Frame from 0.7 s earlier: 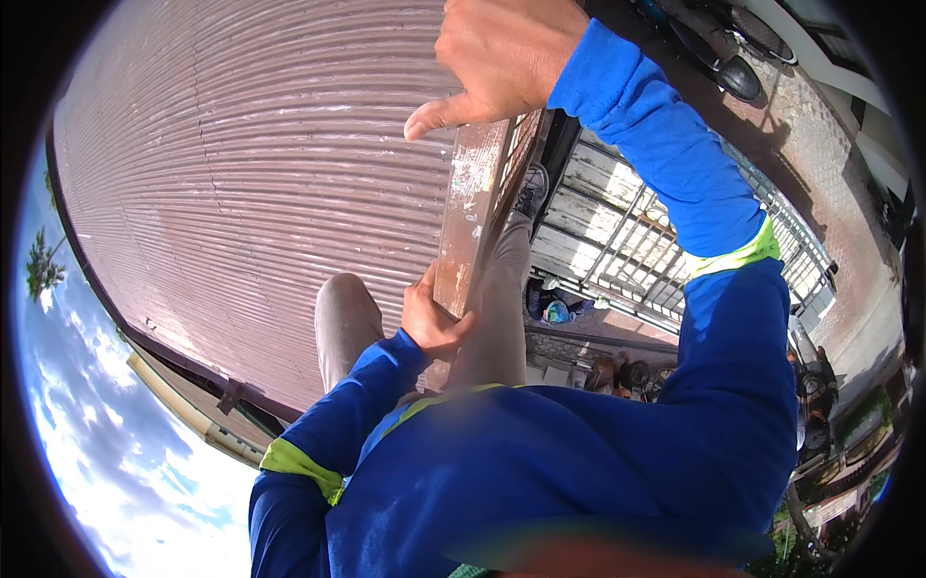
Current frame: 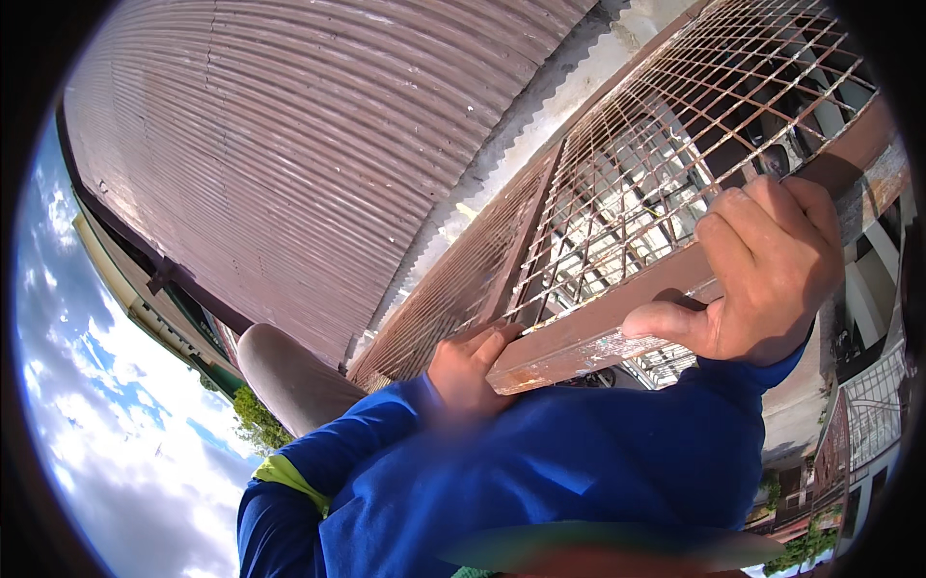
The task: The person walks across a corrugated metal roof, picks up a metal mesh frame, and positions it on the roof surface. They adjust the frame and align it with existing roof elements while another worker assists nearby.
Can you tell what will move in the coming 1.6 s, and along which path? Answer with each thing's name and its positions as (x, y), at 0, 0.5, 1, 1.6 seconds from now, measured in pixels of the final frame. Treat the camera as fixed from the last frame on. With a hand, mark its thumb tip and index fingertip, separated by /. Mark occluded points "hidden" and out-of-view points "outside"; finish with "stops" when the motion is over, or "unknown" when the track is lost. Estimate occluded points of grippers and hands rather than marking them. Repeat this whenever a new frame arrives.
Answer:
left hand: (521, 382)/(520, 329) (538, 383)/(535, 336) (534, 371)/(535, 321) (476, 374)/(441, 370)
right hand: (614, 324)/(720, 237) (640, 325)/(727, 244) (639, 313)/(720, 228) (655, 271)/(714, 229)

